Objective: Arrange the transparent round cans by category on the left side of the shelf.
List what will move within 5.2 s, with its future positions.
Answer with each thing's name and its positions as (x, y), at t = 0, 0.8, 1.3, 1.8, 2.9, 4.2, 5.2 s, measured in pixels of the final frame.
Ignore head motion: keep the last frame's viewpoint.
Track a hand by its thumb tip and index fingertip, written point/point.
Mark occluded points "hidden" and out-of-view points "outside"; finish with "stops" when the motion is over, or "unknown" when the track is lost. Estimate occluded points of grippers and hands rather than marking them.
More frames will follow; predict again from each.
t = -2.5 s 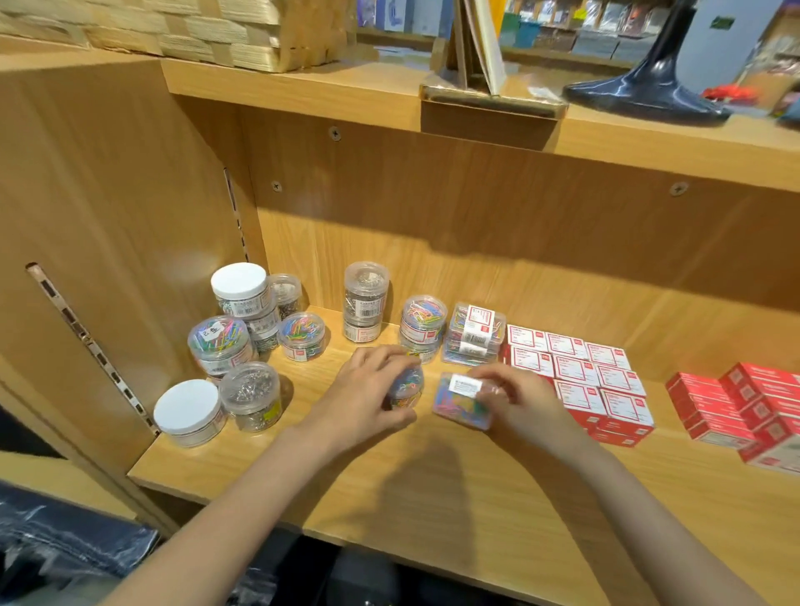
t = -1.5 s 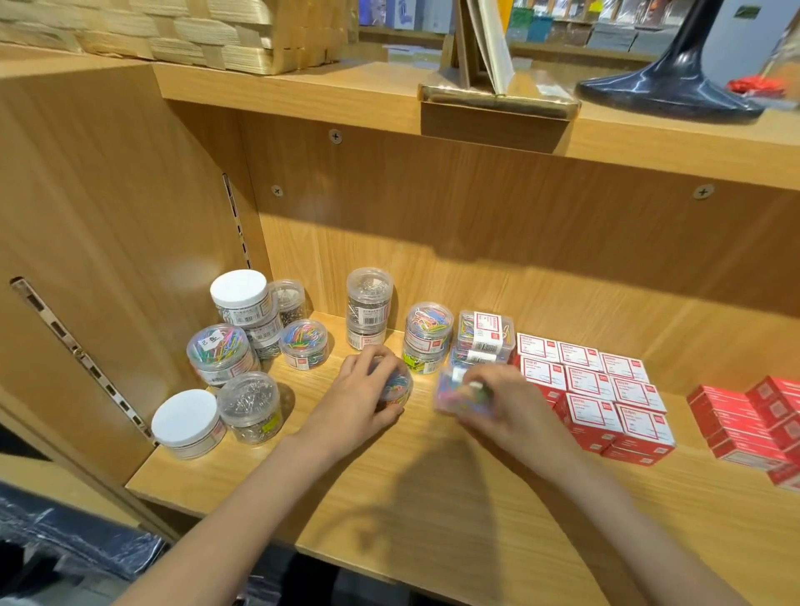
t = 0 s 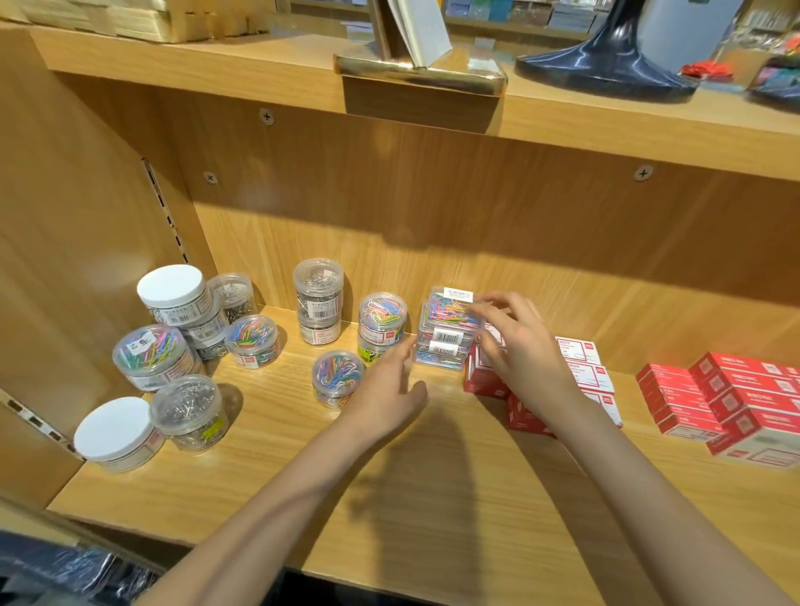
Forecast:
small round can of colored paper clips: (338, 377) (333, 370) (348, 332) (329, 330) (333, 339) stops
small round can of colored paper clips: (251, 341) (251, 341) (251, 341) (240, 334) (337, 313) (331, 301) (331, 301)
clear round can of silver clips: (319, 287) (319, 287) (319, 287) (319, 287) (319, 287) (219, 263) (209, 267)
clear can of silver pins with yellow sticker: (190, 412) (190, 412) (190, 412) (190, 412) (247, 394) (236, 405) (236, 405)
white-lidded round can: (174, 295) (174, 295) (174, 295) (174, 295) (174, 295) (174, 295) (327, 258)
stacked pair of small colored clip cans: (381, 327) (368, 334) (378, 331) (362, 317) stops
left hand: (429, 386)/(428, 332) (334, 382)/(330, 354) (340, 352)/(336, 350) (267, 370)/(275, 355) (270, 399)/(255, 356) (142, 391)/(143, 362) (182, 353)/(191, 335)
right hand: (484, 328)/(473, 306) (374, 335)/(353, 314) (400, 349)/(383, 316) (318, 332)/(302, 317) (333, 313)/(349, 290) (220, 280)/(215, 247) (315, 274)/(333, 242)

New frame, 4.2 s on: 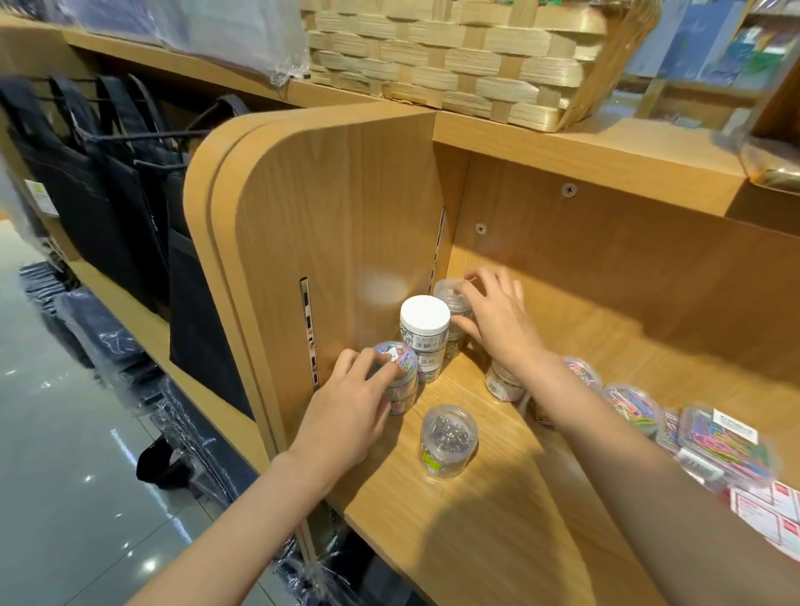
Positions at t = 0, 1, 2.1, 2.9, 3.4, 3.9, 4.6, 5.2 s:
clear round can of silver clips: (504, 382) (504, 382) (473, 358) (484, 360) stops
clear can of silver pins with yellow sticker: (448, 440) (448, 440) (448, 440) (448, 440) (448, 440) (448, 440) (448, 440) (488, 334)
white-lidded round can: (425, 321) (580, 334) (538, 466) stops
white-lidded can with pink sticker: (428, 355) (428, 355) (428, 355) (558, 442) (635, 507) stops
white-lidded can with pink sticker: (428, 374) (428, 374) (428, 374) (428, 374) (424, 362) (482, 400) (513, 382) (520, 383)
left hand: (383, 397)/(392, 373) (433, 381)/(434, 364) (411, 364)/(418, 321) (392, 390)/(406, 356) (370, 405)/(393, 370) (373, 402)/(393, 370) (380, 398)/(401, 365) (366, 411)/(384, 361)
right hand: (454, 318)/(458, 287) (562, 345)/(592, 319) (483, 359)/(454, 329) (543, 465)/(527, 411) (450, 364)/(407, 333) (474, 412)/(464, 375) (483, 371)/(489, 345) (467, 357)/(484, 302)

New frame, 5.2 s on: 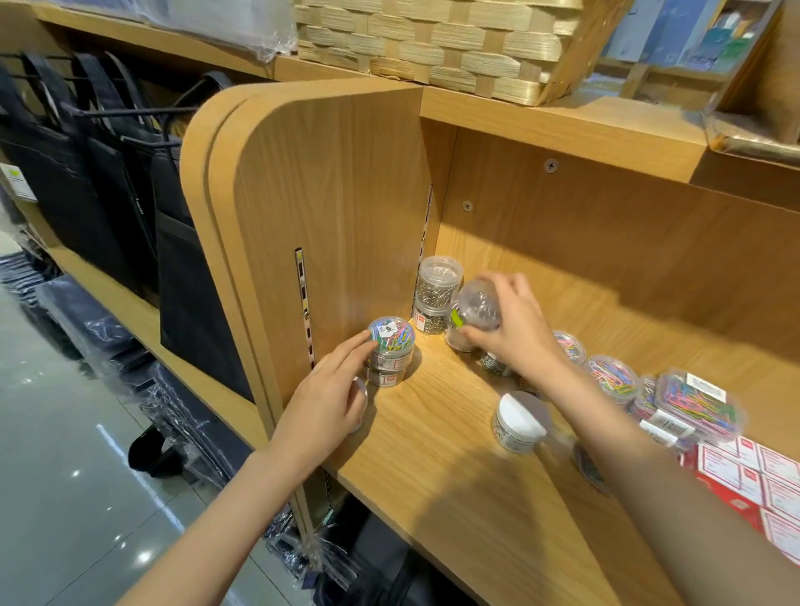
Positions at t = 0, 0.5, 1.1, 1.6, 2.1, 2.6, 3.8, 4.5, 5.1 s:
white-lidded round can: (520, 421) (520, 421) (520, 421) (520, 421) (520, 421) (520, 421) (532, 431) (525, 432) (533, 433)
white-lidded can with pink sticker: (590, 465) (590, 465) (590, 465) (590, 465) (590, 465) (590, 465) (615, 469) (510, 330) (512, 341)
white-lidded round can: (359, 402) (357, 402) (386, 396) (433, 388) (457, 386) (452, 378) (452, 378) (444, 378) (521, 317)
round can of colored clips with white label: (391, 340) (391, 340) (460, 359) (589, 314) (651, 352) (626, 360) stops
round can of colored clips with pink sticker: (389, 370) (389, 370) (453, 390) (567, 341) (577, 334) stops
left hand: (361, 382)/(377, 334) (376, 412)/(371, 343) (397, 409)/(400, 342) (440, 401)/(442, 346) (459, 404)/(467, 349) (537, 367)/(546, 324) (532, 455)/(536, 425) (448, 399)/(445, 356) (522, 341)/(515, 305)
right hand: (457, 329)/(472, 276) (401, 361)/(404, 311) (443, 393)/(454, 336) (552, 337)/(590, 291) (616, 358)/(660, 328) (635, 389)/(638, 361) (583, 494)/(599, 450) (518, 364)/(531, 339) (527, 464)/(541, 421)

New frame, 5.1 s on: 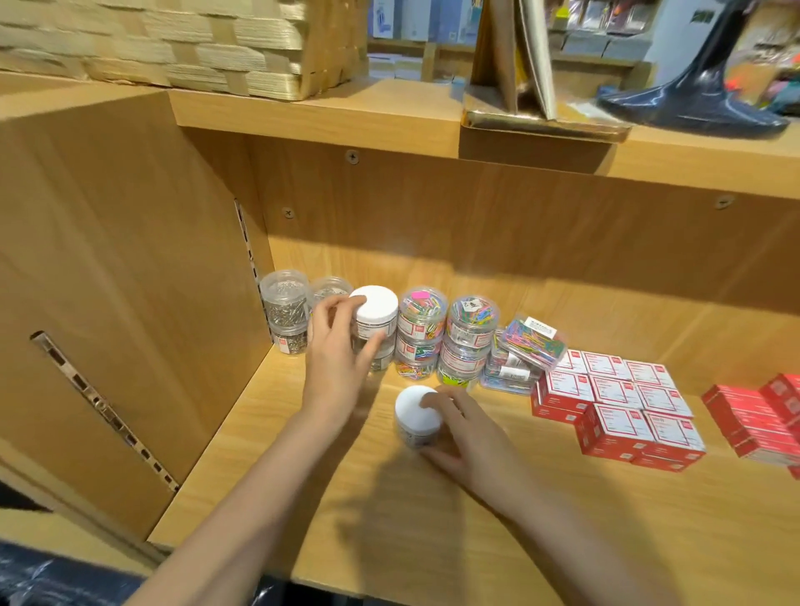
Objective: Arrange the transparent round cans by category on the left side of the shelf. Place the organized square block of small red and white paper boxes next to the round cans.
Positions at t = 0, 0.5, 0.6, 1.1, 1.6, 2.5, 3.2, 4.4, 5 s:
square clear box of colored paper clips: (531, 341) (531, 341) (531, 341) (531, 338) (525, 333) (535, 336) (546, 337) (556, 341) (556, 341)
small round can of colored paper clips: (415, 365) (415, 365) (415, 365) (415, 365) (419, 366) (427, 368) stops
small round can of colored paper clips: (419, 345) (419, 345) (419, 345) (419, 345) (423, 346) (430, 349) stops
white-lidded round can: (419, 415) (422, 409) (438, 409) (453, 413) stops
round can of colored clips with white label: (472, 320) (472, 320) (472, 320) (472, 320) (472, 320) (484, 322) (497, 323) stops
round can of colored clips with pink sticker: (421, 314) (421, 314) (421, 314) (421, 314) (427, 313) (435, 315) (444, 316) stops
stacked pair of small colored clip cans: (461, 362) (461, 362) (461, 362) (461, 362) (461, 362) (475, 365) (496, 366) stops
stack of square clear clip boxes with barcodes: (511, 371) (511, 371) (511, 371) (511, 371) (511, 368) (519, 372) (530, 373) (537, 375) (537, 375)
block of small red and white paper boxes: (609, 385) (609, 385) (609, 385) (609, 385) (609, 385) (609, 385) (609, 385) (643, 387) (646, 389)
stack of small red and white boxes: (614, 431) (614, 431) (614, 431) (614, 431) (614, 431) (614, 431) (614, 431) (642, 437) (648, 437)
stack of small red and white boxes: (671, 441) (671, 441) (671, 441) (671, 441) (671, 441) (671, 441) (671, 441) (693, 440) (706, 447)
left hand: (381, 334)/(364, 301) (355, 383)/(355, 347) (359, 394)/(362, 357) (419, 398)/(416, 353) (421, 400)/(403, 339) (428, 394)/(412, 329) (412, 390)/(410, 332) (591, 410)/(571, 396) (635, 460)/(630, 423)
right hand: (419, 449)/(418, 405) (412, 438)/(421, 397) (426, 435)/(437, 398) (541, 362)/(541, 336) (511, 378)/(517, 321) (521, 386)/(527, 325) (541, 389)/(540, 327) (647, 462)/(665, 377) (678, 474)/(716, 435)

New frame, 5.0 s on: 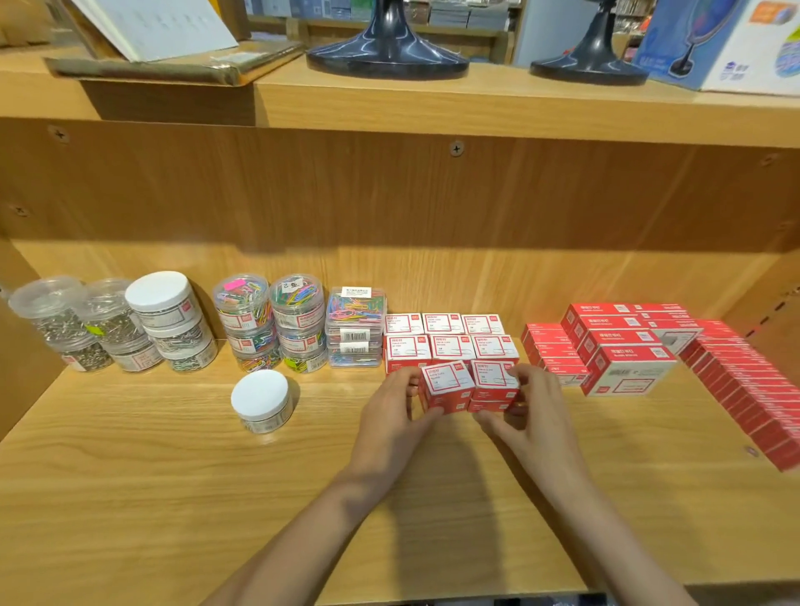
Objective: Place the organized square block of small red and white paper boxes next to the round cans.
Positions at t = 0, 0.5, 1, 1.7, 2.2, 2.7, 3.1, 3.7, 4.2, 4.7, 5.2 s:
white-lidded round can: (262, 400) (262, 400) (262, 400) (246, 384) (206, 401) (209, 374) (212, 368) (235, 351) stops
white-lidded round can: (162, 300) (162, 300) (162, 300) (162, 300) (162, 300) (162, 300) (162, 300) (162, 300) (162, 300) (195, 290) (214, 319)
round can of colored clips with white label: (298, 300) (298, 300) (298, 300) (298, 300) (298, 300) (298, 300) (303, 296) (327, 296) stops
round can of colored clips with pink sticker: (242, 301) (242, 301) (242, 301) (242, 301) (242, 301) (258, 299) (250, 299) (269, 299) stops
stacked pair of small colored clip cans: (304, 347) (304, 347) (304, 347) (304, 347) (304, 347) (304, 347) (309, 329) (340, 328) (330, 341) stops
stack of square clear clip boxes with barcodes: (355, 345) (355, 345) (355, 345) (355, 345) (355, 345) (355, 345) (355, 345) (379, 342) stops
stack of small red and white boxes: (445, 385) (411, 384) (406, 382) stops
stack of small red and white boxes: (494, 384) (457, 383) (453, 382) (442, 386) (433, 390) stops
left hand: (442, 408)/(433, 375) (407, 404)/(399, 371) (400, 401)/(389, 364) (293, 398)/(302, 361) (185, 426)/(177, 405) (188, 401)/(168, 375) (195, 385)/(188, 364) (238, 366)/(222, 357) (164, 370)/(170, 351) (163, 386)/(147, 333) (168, 399)/(151, 329)
right hand: (477, 413)/(505, 371) (463, 400)/(468, 365) (457, 401)/(464, 369) (399, 383)/(400, 357) (225, 368)/(218, 338) (232, 381)/(221, 347) (248, 337)/(231, 327) (267, 340)/(257, 324) (225, 345)/(209, 307) (173, 307)/(189, 280) (223, 345)/(206, 306)

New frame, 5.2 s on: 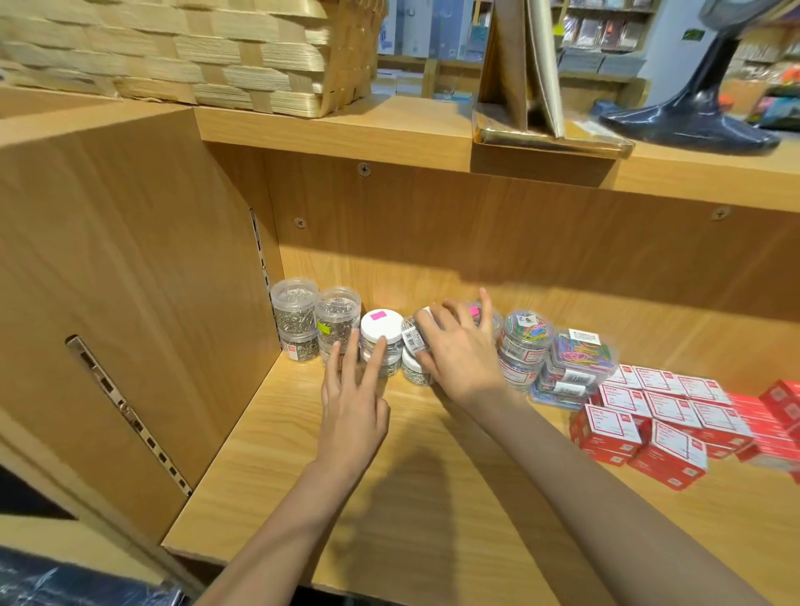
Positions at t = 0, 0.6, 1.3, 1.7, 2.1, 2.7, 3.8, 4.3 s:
stack of small red and white boxes: (671, 454) (671, 454) (671, 454) (671, 454) (679, 455) (689, 456) (693, 448) (689, 448)
left hand: (374, 400)/(378, 336) (379, 414)/(393, 353) (378, 423)/(389, 360) (377, 415)/(389, 358) (493, 430)/(496, 379) (625, 467)/(616, 413) (629, 459)/(612, 394) (618, 459)/(631, 405)
right hand: (424, 360)/(425, 323) (449, 364)/(422, 325) (437, 361)/(424, 331) (436, 357)/(428, 339) (626, 416)/(619, 392) (673, 484)/(689, 431) (688, 467)/(722, 424) (659, 489)/(681, 434)

